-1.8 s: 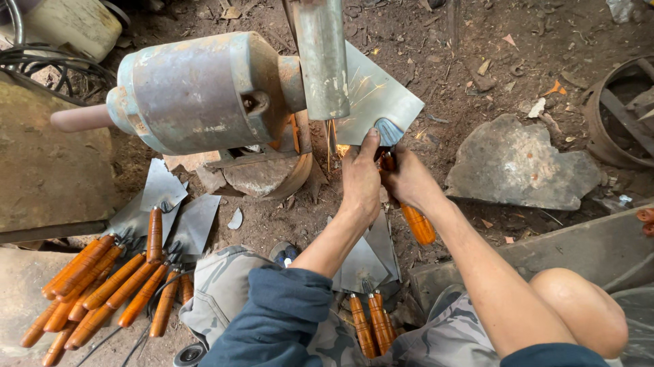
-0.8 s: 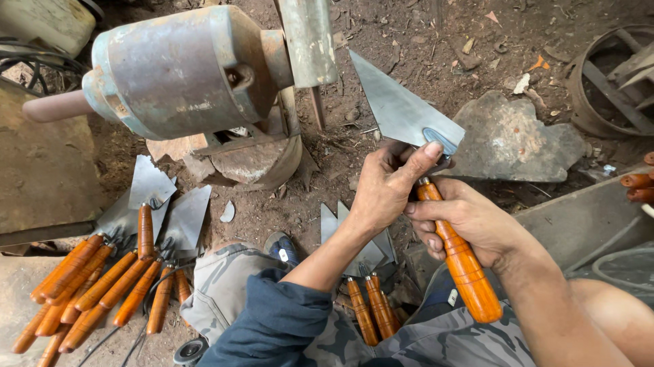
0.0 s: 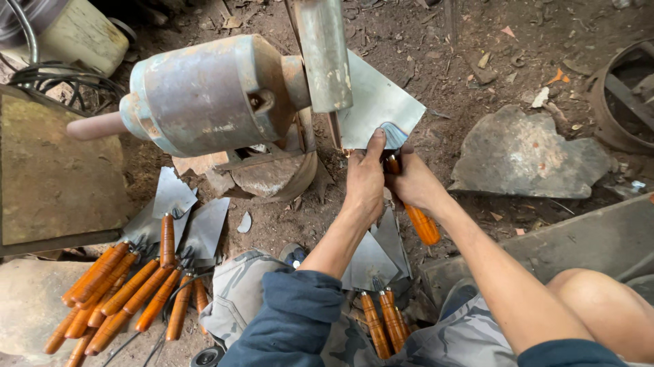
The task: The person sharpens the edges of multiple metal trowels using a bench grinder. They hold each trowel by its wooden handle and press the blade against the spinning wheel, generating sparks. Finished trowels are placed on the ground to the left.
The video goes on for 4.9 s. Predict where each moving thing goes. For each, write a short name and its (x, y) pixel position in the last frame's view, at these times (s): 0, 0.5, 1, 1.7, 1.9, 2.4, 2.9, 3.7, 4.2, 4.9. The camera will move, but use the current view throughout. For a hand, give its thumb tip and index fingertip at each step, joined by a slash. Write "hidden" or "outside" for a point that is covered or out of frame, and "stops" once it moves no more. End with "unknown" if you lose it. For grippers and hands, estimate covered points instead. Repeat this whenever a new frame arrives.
metal trowel with orange wooden handle: (388, 135) (382, 118) (383, 138) (388, 169) (397, 185) (444, 207) (414, 191) (384, 144) (391, 186) (416, 222)
left hand: (378, 131)/(389, 142) (369, 117)/(379, 123) (369, 139)/(371, 142) (374, 174)/(375, 187) (385, 189)/(387, 200) (450, 212)/(444, 226) (409, 192)/(430, 205) (372, 144)/(381, 153) (381, 189)/(382, 199) (413, 232)/(422, 239)
right hand: (381, 175)/(386, 172) (380, 158)/(385, 152) (380, 177)/(387, 170) (384, 210)/(390, 209) (389, 224)/(393, 226) (423, 270)/(433, 272) (404, 240)/(406, 242) (385, 179)/(386, 179) (395, 218)/(394, 218) (411, 269)/(410, 264)

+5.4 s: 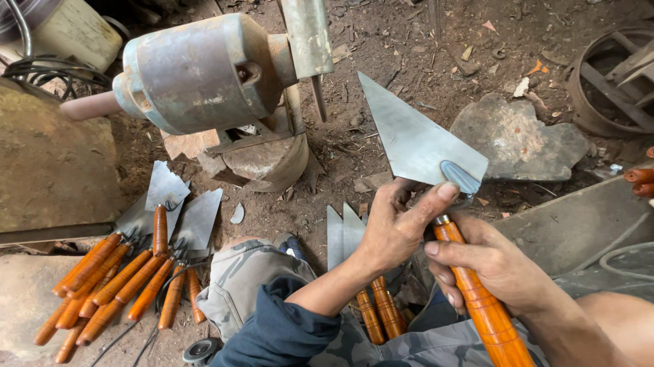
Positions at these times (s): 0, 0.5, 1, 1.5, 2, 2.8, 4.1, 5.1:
metal trowel with orange wooden handle: (448, 181) (446, 180) (409, 188) (392, 178) (379, 137) (380, 150) (405, 214) (450, 159)
left hand: (448, 190)/(450, 188) (445, 189)/(448, 189) (399, 188)/(416, 205) (377, 179)/(379, 203) (363, 137)/(369, 157) (365, 151)/(370, 167) (359, 142)/(369, 153) (373, 126)/(384, 135)
right hand: (431, 244)/(436, 251) (432, 245)/(430, 248) (400, 233)/(403, 242) (392, 217)/(393, 223) (379, 173)/(378, 176) (383, 184)/(382, 187) (425, 265)/(439, 240) (511, 193)/(503, 163)

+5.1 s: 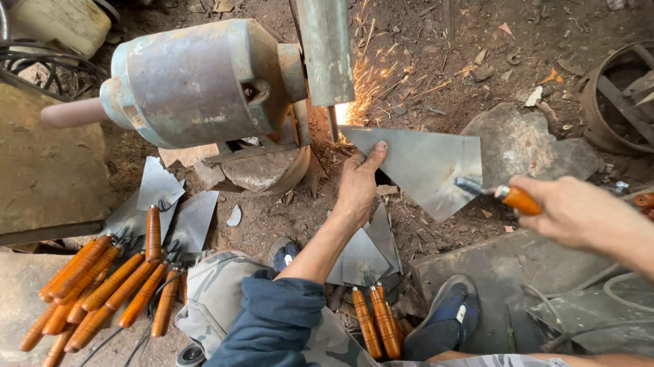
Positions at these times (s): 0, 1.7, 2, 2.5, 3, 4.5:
metal trowel with orange wooden handle: (460, 182) (455, 48) (468, 130) (413, 237) (399, 257) (354, 133)
left hand: (380, 145)/(390, 152) (379, 97)/(400, 101) (376, 122)/(388, 129) (359, 153)/(370, 156) (372, 169)/(378, 170) (315, 205)/(307, 177)
right hand: (521, 221)/(513, 187) (511, 28)/(514, 19) (528, 147)/(544, 137) (420, 285)/(445, 255) (400, 307)/(412, 285) (339, 168)/(332, 160)

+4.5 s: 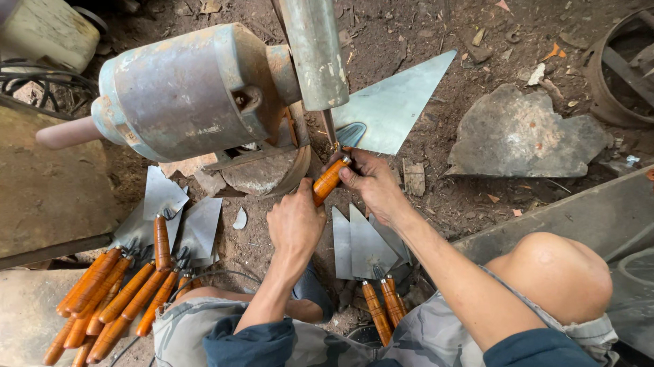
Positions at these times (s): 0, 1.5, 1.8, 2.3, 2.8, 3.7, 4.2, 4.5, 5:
metal trowel with orange wooden handle: (353, 133) (355, 124) (353, 121) (363, 111) (360, 136) (377, 175) (350, 148) (350, 141) (348, 153)
left hand: (317, 208)/(307, 180) (317, 201)/(312, 174) (326, 204)/(323, 181) (344, 206)/(339, 202) (346, 222)/(340, 218) (367, 204)/(369, 190) (346, 174)/(355, 174) (345, 162)/(350, 158) (346, 181)/(356, 176)
right hand: (339, 170)/(331, 162) (342, 162)/(336, 150) (342, 163)/(338, 154) (345, 160)/(348, 151) (348, 174)/(361, 177) (409, 145)/(407, 121) (369, 109)/(371, 79) (370, 86)/(371, 56) (367, 114)/(370, 83)

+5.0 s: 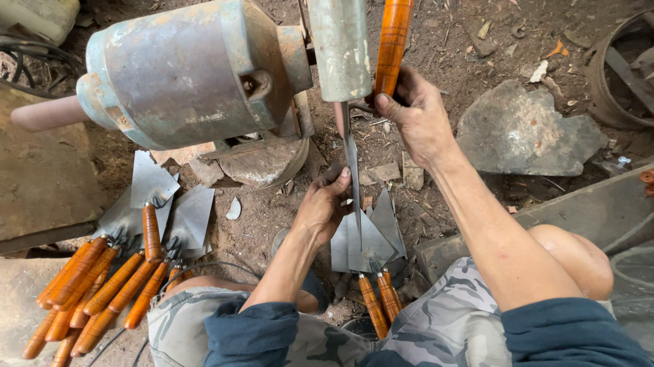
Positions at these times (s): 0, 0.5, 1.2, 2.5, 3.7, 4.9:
metal trowel with orange wooden handle: (352, 141) (414, 197) (364, 255) (373, 269) stops
metal trowel with orange wooden handle: (152, 202) (152, 202) (152, 202) outside (438, 161) (386, 106)
left hand: (348, 171)/(357, 166) (380, 227)/(364, 210) (121, 312)/(121, 306) (95, 366)/(76, 350) (444, 203)/(419, 182) (379, 103)/(387, 112)
right hand: (375, 100)/(378, 67) (443, 167)/(434, 140) (386, 282)/(371, 273) (408, 302)/(400, 266) (471, 197)/(470, 193) (407, 144)/(404, 133)

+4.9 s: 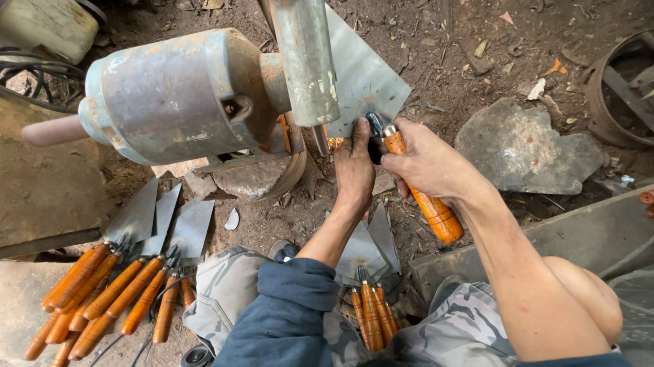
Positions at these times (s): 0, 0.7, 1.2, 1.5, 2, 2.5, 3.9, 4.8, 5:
metal trowel with orange wooden handle: (374, 122) (382, 178) (395, 231) (391, 203) (385, 163) (381, 125) (400, 239) (406, 255) (408, 242)
left hand: (361, 121)/(372, 129) (366, 175)/(381, 197) (378, 226)/(393, 248) (374, 198)/(390, 216) (368, 162)/(383, 177) (363, 126)/(379, 141) (396, 232)/(402, 252) (404, 231)/(395, 251) (395, 220)/(395, 240)
right hand: (383, 161)/(380, 151) (392, 218)/(391, 201) (406, 280)/(411, 259) (400, 250)/(407, 234) (393, 207)/(394, 190) (388, 166)/(389, 149) (421, 278)/(425, 260) (436, 258)/(434, 263) (436, 254)/(433, 248)

